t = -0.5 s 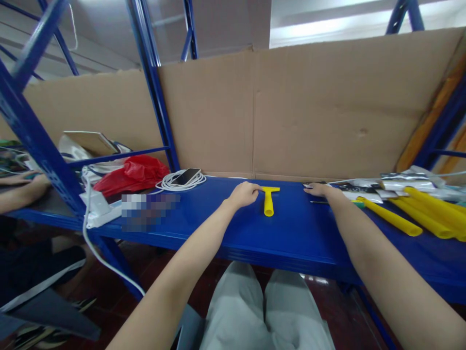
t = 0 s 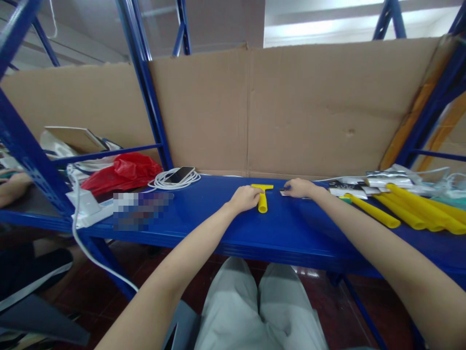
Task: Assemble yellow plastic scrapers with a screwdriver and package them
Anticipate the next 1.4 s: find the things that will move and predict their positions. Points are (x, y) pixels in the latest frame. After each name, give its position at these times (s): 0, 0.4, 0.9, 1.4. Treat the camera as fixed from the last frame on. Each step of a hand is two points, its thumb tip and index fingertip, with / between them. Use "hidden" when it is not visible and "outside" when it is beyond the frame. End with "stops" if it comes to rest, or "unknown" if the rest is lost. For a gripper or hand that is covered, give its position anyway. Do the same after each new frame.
black and white packaging card: (291, 193) (288, 193) (290, 185) (286, 178)
left hand: (257, 194)/(263, 193) (258, 194)/(263, 192) (261, 190)/(256, 187) (268, 193)/(264, 190)
right hand: (284, 192)/(284, 188) (292, 193)/(300, 190) (292, 188)/(298, 178) (290, 181)/(301, 167)

